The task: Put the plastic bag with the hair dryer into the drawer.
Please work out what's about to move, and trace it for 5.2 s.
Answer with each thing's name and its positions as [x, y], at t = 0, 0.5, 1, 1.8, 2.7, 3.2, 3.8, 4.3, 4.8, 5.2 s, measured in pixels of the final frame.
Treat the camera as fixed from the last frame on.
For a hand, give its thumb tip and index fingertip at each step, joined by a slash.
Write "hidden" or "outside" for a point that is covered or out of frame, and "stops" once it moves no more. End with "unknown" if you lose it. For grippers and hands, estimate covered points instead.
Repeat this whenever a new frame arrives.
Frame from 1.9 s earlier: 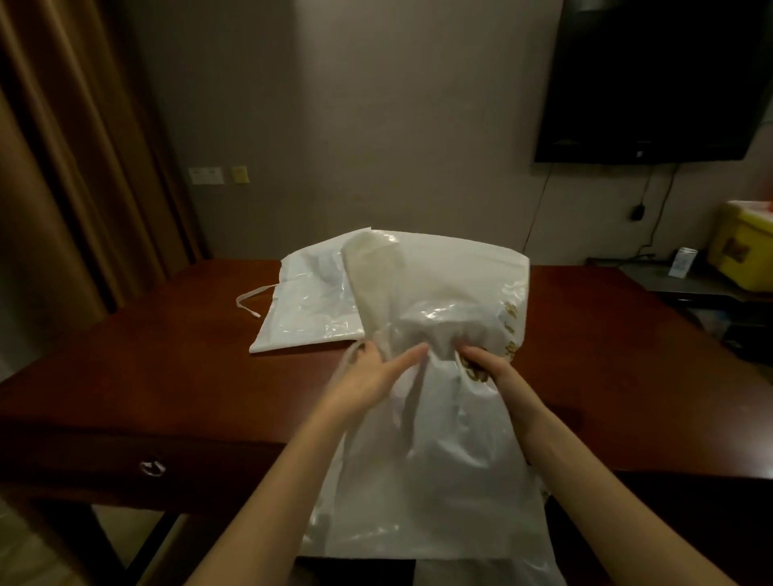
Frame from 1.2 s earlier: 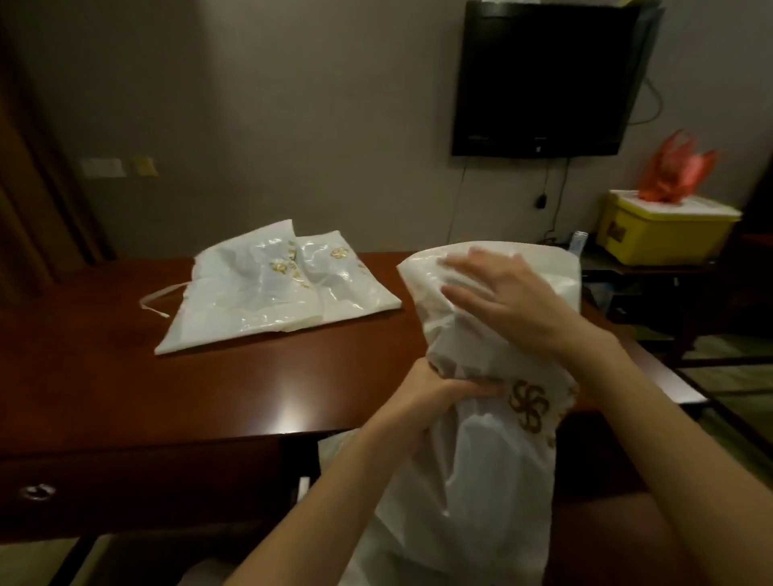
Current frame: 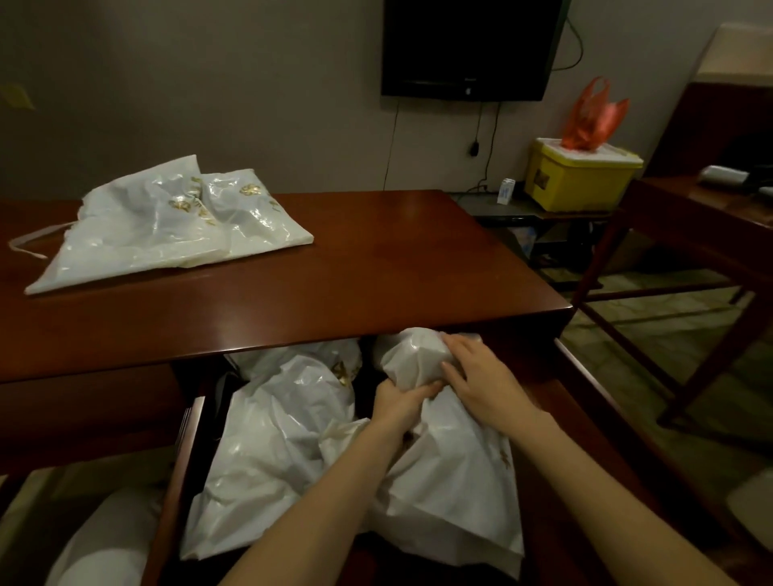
white plastic bag with gold logo: [441, 453] [437, 442] [436, 413] [446, 388] hidden hidden hidden hidden hidden hidden
white plastic bag with gold logo: [139, 227] [139, 227] [139, 227] [139, 227] [139, 227] [125, 255] [100, 302] [117, 322] [99, 333] [138, 314]
left hand: [446, 381]/[422, 379] [472, 457]/[426, 378] [454, 432]/[419, 363] [450, 429]/[438, 370] [139, 285]/[123, 267] [80, 319]/[104, 319] [86, 276]/[44, 254] [122, 308]/[83, 273] outside outside
right hand: [441, 359]/[443, 328] [447, 365]/[444, 339] [446, 401]/[442, 355] [450, 391]/[449, 352] [212, 262]/[220, 248] [215, 248]/[231, 251] [121, 242]/[157, 263] [83, 253]/[119, 269] [80, 250]/[74, 262] [102, 236]/[130, 227]

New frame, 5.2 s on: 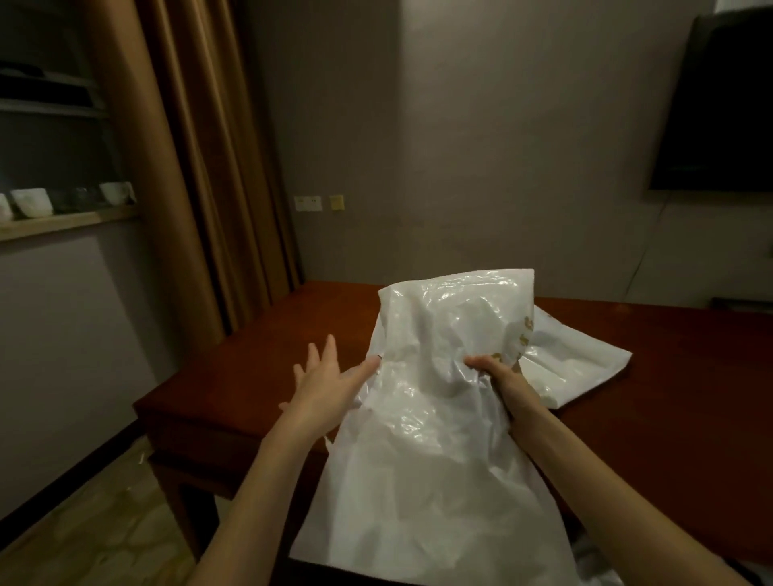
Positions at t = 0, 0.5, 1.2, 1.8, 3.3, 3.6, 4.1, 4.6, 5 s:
white plastic bag with gold logo: [441, 417] [457, 426] outside outside outside outside outside stops
white plastic bag with gold logo: [572, 359] [572, 359] [572, 359] [572, 359] [572, 359] [572, 359] [572, 359] [572, 359] [517, 378]
left hand: [380, 353]/[326, 330] [448, 354]/[466, 367] outside outside outside outside outside/[757, 525] [547, 404]/[537, 374] [476, 450]/[506, 427]
right hand: [464, 360]/[471, 347] [458, 376]/[446, 366] [711, 428]/[688, 427] outside outside outside outside [570, 410]/[565, 391] [590, 387]/[595, 378]

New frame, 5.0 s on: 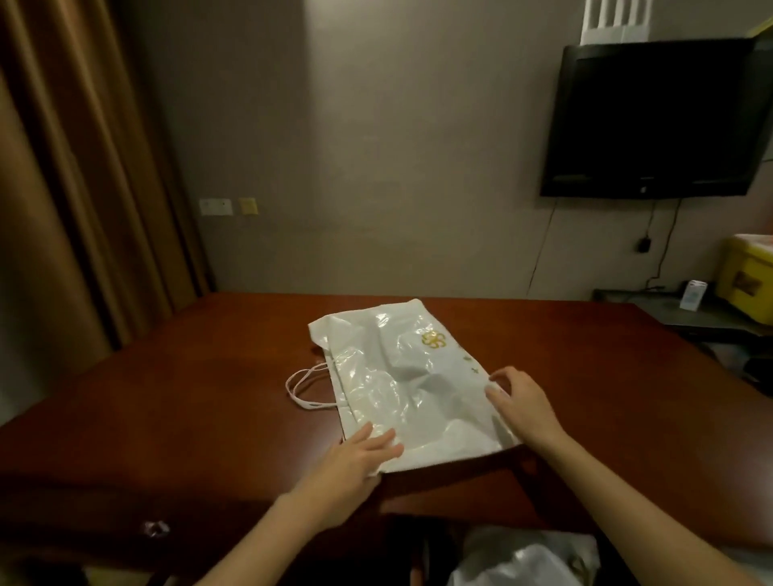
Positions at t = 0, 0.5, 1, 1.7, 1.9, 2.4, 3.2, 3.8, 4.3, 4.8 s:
white plastic bag with gold logo: [411, 384] [392, 424] [392, 430] [396, 451] [394, 448] [390, 456] [497, 486] outside outside outside
left hand: [374, 464]/[405, 434] [368, 387]/[342, 358] [421, 398]/[394, 364] [356, 423]/[319, 398] [368, 395]/[333, 384] [370, 407]/[363, 402] [528, 404]/[536, 414] outside outside outside
right hand: [482, 385]/[488, 375] [422, 361]/[450, 377] [388, 363]/[409, 371] [417, 399]/[422, 403] [421, 395]/[410, 401] [394, 407]/[393, 407] [508, 416]/[493, 406] outside/[651, 535] outside outside/[634, 580]

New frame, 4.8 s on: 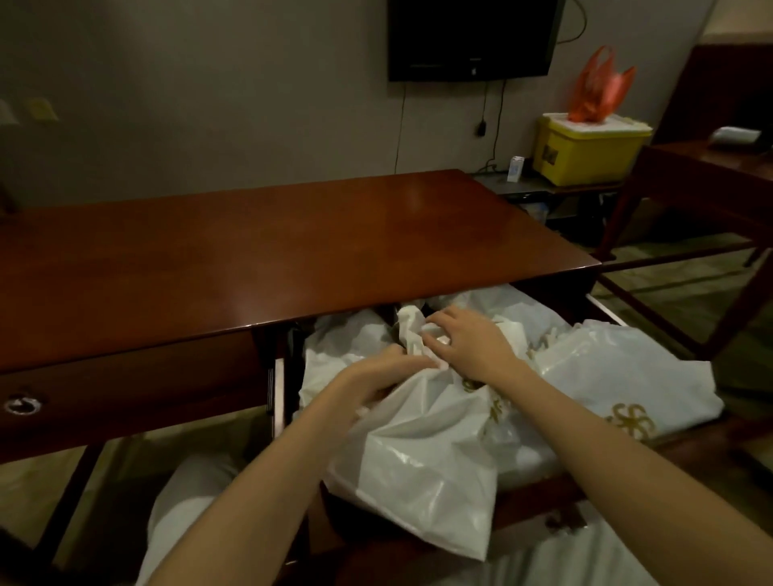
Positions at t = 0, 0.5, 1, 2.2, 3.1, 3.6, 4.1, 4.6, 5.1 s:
white plastic bag with gold logo: [610, 387] [610, 387] [610, 387] [610, 387] [524, 307] [506, 310] [505, 316] [501, 309] [522, 283]
white plastic bag with gold logo: [429, 423] [427, 409] [427, 408] [418, 372] [414, 335] [414, 335] [414, 335] [414, 335] hidden
wooden drawer with ring pull: [495, 423] [495, 423] [495, 423] [495, 423] [462, 355] [450, 338] [468, 316] [457, 327] [440, 298]
left hand: [441, 364]/[433, 363] [409, 408]/[434, 366] [413, 485]/[424, 377] [401, 428]/[397, 343] [446, 397]/[410, 309] [433, 372]/[413, 310] [453, 362]/[416, 297] [448, 354]/[409, 290] [432, 325]/[396, 275]
right hand: [421, 334]/[425, 322] [420, 356]/[423, 311] [418, 358]/[421, 314] [430, 352]/[443, 320] [484, 313]/[503, 286] [537, 298]/[557, 282] [526, 302]/[556, 277] [520, 288]/[528, 274] [428, 316]/[426, 282]

